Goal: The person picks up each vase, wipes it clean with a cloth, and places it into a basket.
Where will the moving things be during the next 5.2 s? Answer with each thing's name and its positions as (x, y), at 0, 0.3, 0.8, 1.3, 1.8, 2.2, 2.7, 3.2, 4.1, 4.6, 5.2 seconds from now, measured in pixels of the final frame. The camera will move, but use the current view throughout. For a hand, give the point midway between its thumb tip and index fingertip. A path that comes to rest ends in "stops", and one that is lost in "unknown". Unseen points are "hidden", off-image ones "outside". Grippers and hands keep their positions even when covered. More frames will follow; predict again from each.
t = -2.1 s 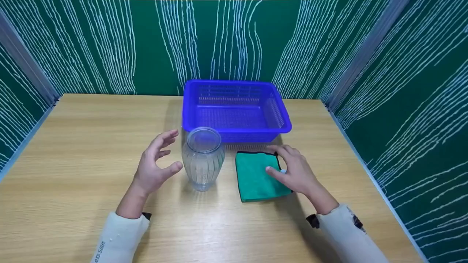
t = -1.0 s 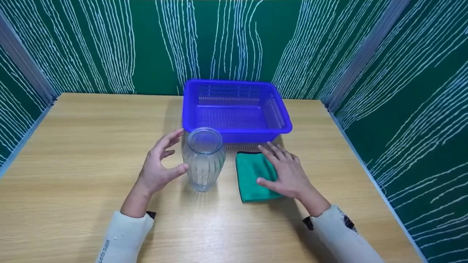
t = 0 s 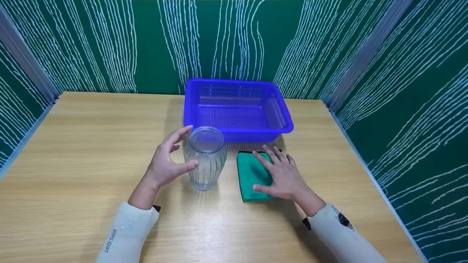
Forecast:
green cloth with black trim: (260, 175) (260, 175) (260, 175) (258, 176) (257, 176) (256, 176) (256, 175) (254, 174) (254, 172) (255, 170) (256, 166)
right hand: (262, 167) (260, 170) (258, 176) (258, 178) (258, 178) (257, 179) (258, 178) (258, 175) (259, 172) (261, 168) (264, 162)

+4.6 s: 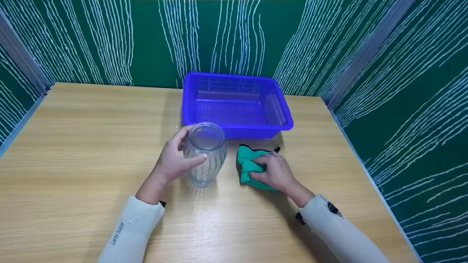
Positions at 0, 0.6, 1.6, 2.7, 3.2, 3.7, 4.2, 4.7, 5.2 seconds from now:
green cloth with black trim: (254, 167) (256, 164) (251, 156) (232, 158) (227, 158) (225, 158) (226, 157) (226, 157) (227, 161)
right hand: (260, 165) (263, 159) (264, 151) (240, 153) (236, 148) (231, 146) (231, 143) (230, 144) (232, 150)

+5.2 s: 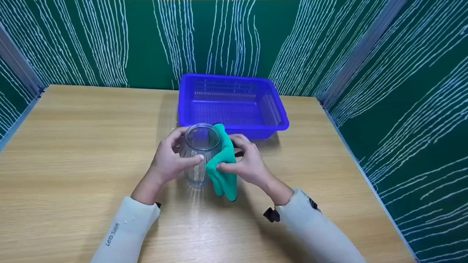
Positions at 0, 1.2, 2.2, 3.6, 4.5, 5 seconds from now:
green cloth with black trim: (223, 161) (221, 169) (221, 172) stops
right hand: (228, 150) (228, 159) (226, 161) (223, 168) (227, 162) (228, 162)

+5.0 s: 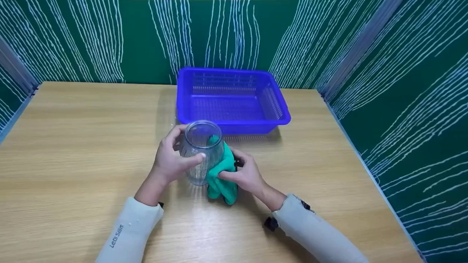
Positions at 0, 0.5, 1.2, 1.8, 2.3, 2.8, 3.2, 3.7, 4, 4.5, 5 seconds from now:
green cloth with black trim: (222, 169) (224, 165) (229, 151) (227, 151) (225, 161) (223, 168) stops
right hand: (229, 158) (232, 153) (234, 138) (229, 141) (229, 153) (227, 161) (226, 162) (225, 165) stops

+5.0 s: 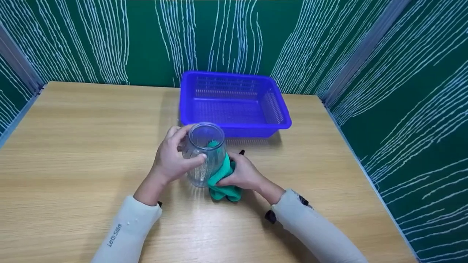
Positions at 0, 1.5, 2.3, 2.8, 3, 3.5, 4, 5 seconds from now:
green cloth with black trim: (223, 173) (227, 167) (233, 152) (233, 153) (232, 155) (230, 164) (229, 167) (229, 171)
right hand: (224, 169) (233, 155) (236, 138) (236, 144) (236, 146) (234, 154) (232, 159) (230, 166)

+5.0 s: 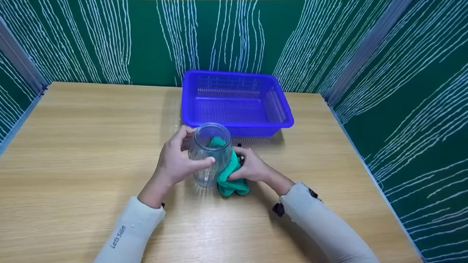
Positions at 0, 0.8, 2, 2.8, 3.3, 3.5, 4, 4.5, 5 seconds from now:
green cloth with black trim: (231, 170) (231, 172) (231, 172) (231, 168) (233, 164) (236, 155) stops
right hand: (232, 165) (231, 168) (232, 169) (237, 162) (238, 154) (238, 146) (235, 137) (235, 137) (237, 143)

